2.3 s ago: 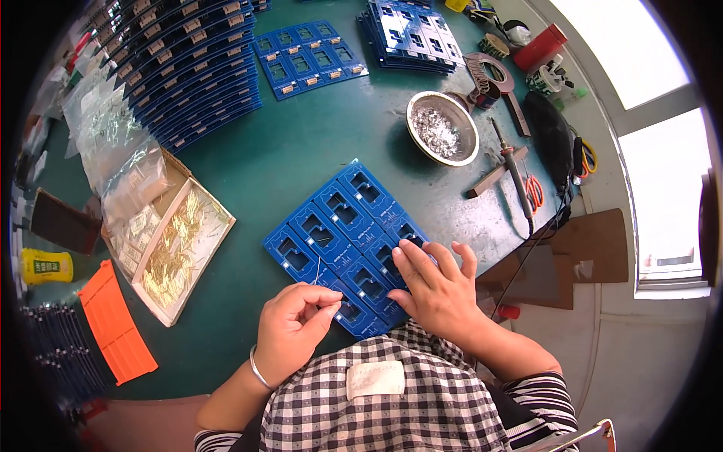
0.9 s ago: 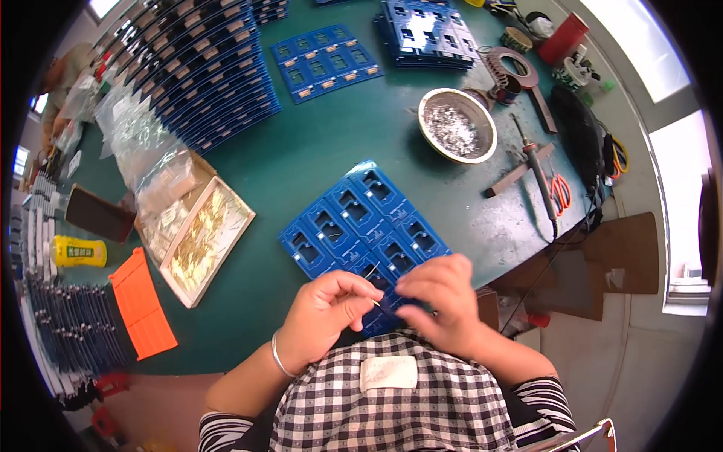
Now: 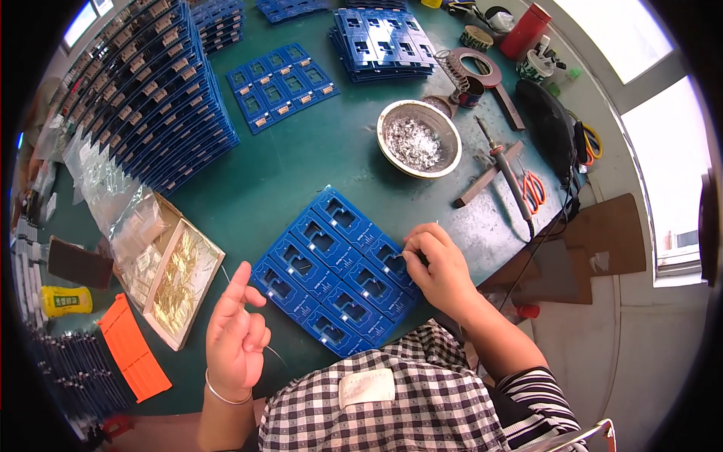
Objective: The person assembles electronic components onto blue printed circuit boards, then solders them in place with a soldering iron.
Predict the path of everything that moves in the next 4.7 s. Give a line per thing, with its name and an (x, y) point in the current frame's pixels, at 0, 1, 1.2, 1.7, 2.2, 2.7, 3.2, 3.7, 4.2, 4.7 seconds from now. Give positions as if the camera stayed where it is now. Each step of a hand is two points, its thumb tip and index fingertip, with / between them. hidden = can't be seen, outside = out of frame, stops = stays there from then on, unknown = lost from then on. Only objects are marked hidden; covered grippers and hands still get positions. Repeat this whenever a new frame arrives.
thin silver solder wire: (226, 275) (225, 272) (238, 352) (177, 376) (186, 355) (197, 331) (213, 302) (315, 314) (323, 316) (222, 299)
small gold metal pin: hidden hidden hidden hidden hidden hidden hidden (326, 341) (334, 344) (367, 291)
left hand: (243, 313)/(251, 270) (249, 306)/(243, 263) (204, 310)/(197, 269) (157, 293)/(158, 283) (170, 311)/(167, 303) (170, 305)/(168, 303) (227, 329)/(226, 315) (320, 347)/(321, 327) (331, 350)/(329, 322) (248, 322)/(242, 316)
right hand: (406, 257)/(411, 251) (401, 258)/(402, 254) (403, 262)/(403, 256) (414, 259)/(410, 239) (404, 279)/(412, 235) (415, 270)/(418, 235) (392, 298)/(378, 278) (346, 339)/(340, 334) (341, 344)/(340, 340) (372, 293)/(371, 289)

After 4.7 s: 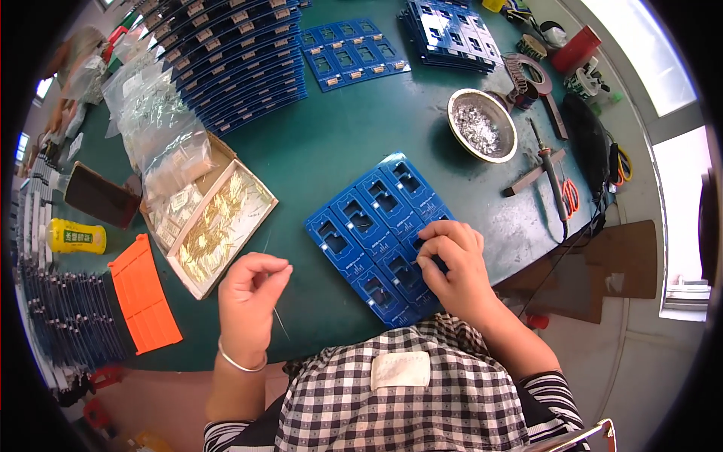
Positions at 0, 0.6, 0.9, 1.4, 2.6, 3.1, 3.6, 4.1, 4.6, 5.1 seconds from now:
thin silver solder wire: (267, 247) (307, 250) (331, 263) (374, 251) (378, 250) hidden hidden hidden hidden hidden
small gold metal pin: hidden hidden hidden hidden (386, 281) (399, 292) (442, 214) hidden hidden hidden
left hand: (291, 276)/(287, 267) (319, 283)/(318, 272) (337, 291)/(343, 281) (368, 282)/(387, 268) (377, 286)/(376, 264) (391, 299)/(393, 280) (367, 278)/(369, 270) (363, 281)/(364, 270) (350, 272)/(349, 267) (365, 307)/(363, 301)
right hand: (422, 263)/(423, 258) (407, 263)/(405, 258) (407, 265)/(404, 258) (430, 241)/(432, 235) (416, 270)/(414, 259) (405, 291)/(407, 286) (445, 218)/(448, 216) (443, 224)/(445, 219) (452, 229)/(451, 214) (376, 308)/(378, 302)

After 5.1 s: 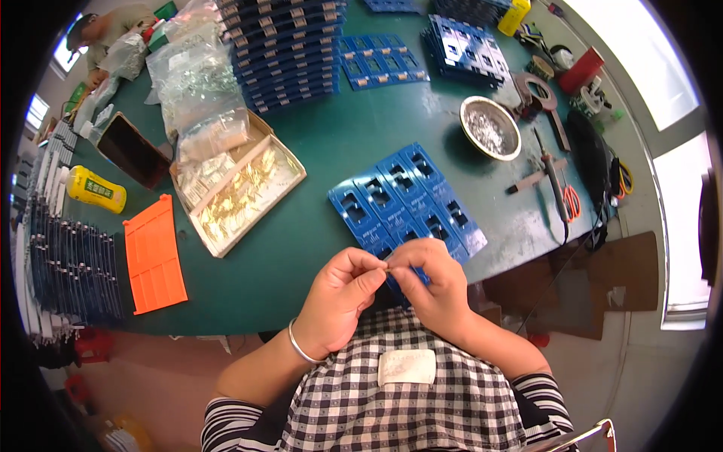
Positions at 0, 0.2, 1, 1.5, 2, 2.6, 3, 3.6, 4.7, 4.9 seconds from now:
thin silver solder wire: hidden hidden hidden hidden (237, 289) (266, 276) (241, 288) (238, 291) (364, 247) (398, 234)
small gold metal pin: (387, 269) (387, 273) (432, 259) hidden hidden hidden hidden hidden hidden hidden
left hand: (379, 271)/(378, 266) (378, 271)/(377, 264) (381, 306)/(395, 286) (325, 259)/(329, 228) (205, 191)/(205, 183) (247, 183)/(245, 184) (224, 186)/(222, 184) (221, 189)/(223, 183) (399, 274)/(402, 252) (401, 278)/(405, 252)
right hand: (389, 276)/(391, 267) (390, 278)/(394, 273) (439, 262)/(441, 258) (432, 266)/(432, 260) (429, 265)/(428, 259) (445, 272)/(444, 270) (461, 250)/(463, 245) (450, 255)/(449, 248) (428, 273)/(424, 260) (419, 278)/(417, 269)

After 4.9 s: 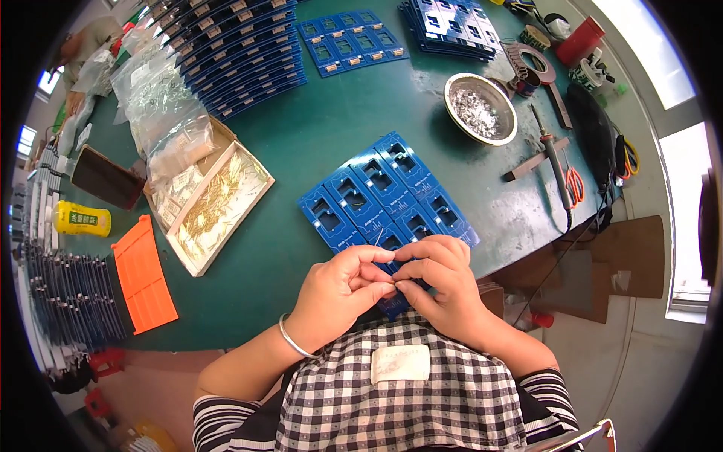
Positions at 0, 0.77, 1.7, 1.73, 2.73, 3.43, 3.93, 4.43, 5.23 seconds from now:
thin silver solder wire: (378, 238) (383, 236) (345, 231) (344, 227) (344, 212) (316, 201) (324, 200) (318, 191) (329, 192)
small gold metal pin: (394, 284) (399, 283) (457, 228) (457, 228) hidden hidden hidden hidden hidden
left hand: (384, 286)/(387, 257) (389, 283)/(387, 260) (366, 274)/(371, 266) (362, 271)/(367, 264) (347, 240)/(344, 235) (337, 240)/(335, 232) (337, 236)/(330, 231) (332, 227)/(324, 222) (340, 228)/(341, 225)
right hand: (404, 284)/(400, 277) (401, 286)/(407, 281) (461, 234)/(465, 231) (459, 234)/(464, 231) (452, 226)/(450, 212) (434, 201)/(436, 198) (422, 188)/(426, 182) (420, 186)/(422, 179) (367, 216)/(370, 210)

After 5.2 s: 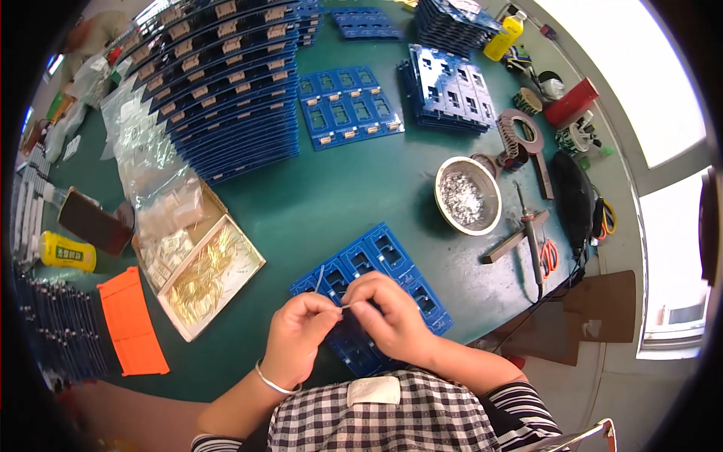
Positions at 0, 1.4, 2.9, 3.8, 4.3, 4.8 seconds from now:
thin silver solder wire: (320, 280) hidden hidden (318, 297) (235, 351) hidden
small gold metal pin: (345, 307) (396, 238) hidden hidden hidden hidden
left hand: (330, 315)/(330, 311) (356, 362)/(364, 347) (217, 253)/(219, 247) (326, 335)/(327, 332) (225, 287)/(229, 282) (211, 290)/(208, 288)
right hand: (354, 305)/(358, 301) (403, 241)/(406, 239) (401, 268)/(407, 227) (345, 328)/(340, 320) (235, 288)/(235, 280) (370, 217)/(373, 218)

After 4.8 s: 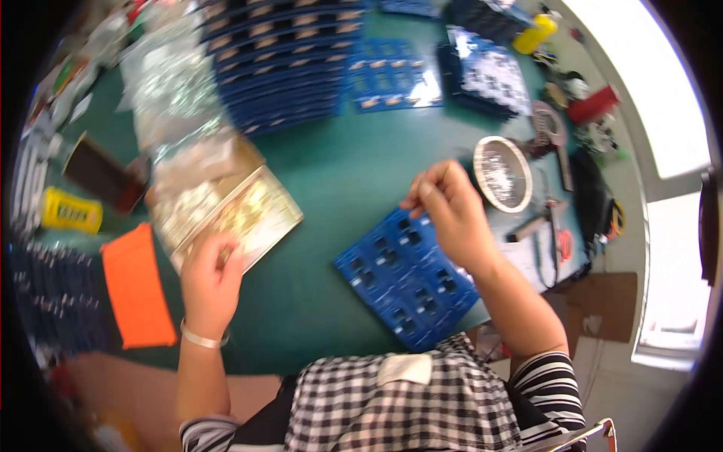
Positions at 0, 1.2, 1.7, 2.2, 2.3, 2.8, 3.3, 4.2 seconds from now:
thin silver solder wire: hidden (327, 256) (335, 253) (342, 250) (349, 251) (345, 257) (344, 256) (355, 257)
small gold metal pin: hidden hidden hidden (367, 288) (371, 289) (424, 248) hidden hidden
left hand: (236, 252)/(233, 250) (351, 308)/(349, 301) (294, 290)/(294, 283) (362, 294)/(358, 291) (368, 295)/(363, 291) (362, 299)/(360, 295) (363, 297)/(359, 295) (373, 294)/(370, 296)
right hand: (419, 184)/(421, 185) (361, 317)/(355, 263) (280, 219)/(277, 216) (369, 290)/(367, 281) (375, 289)/(377, 283) (436, 249)/(426, 244) (428, 251)/(422, 229) (433, 261)/(432, 246)

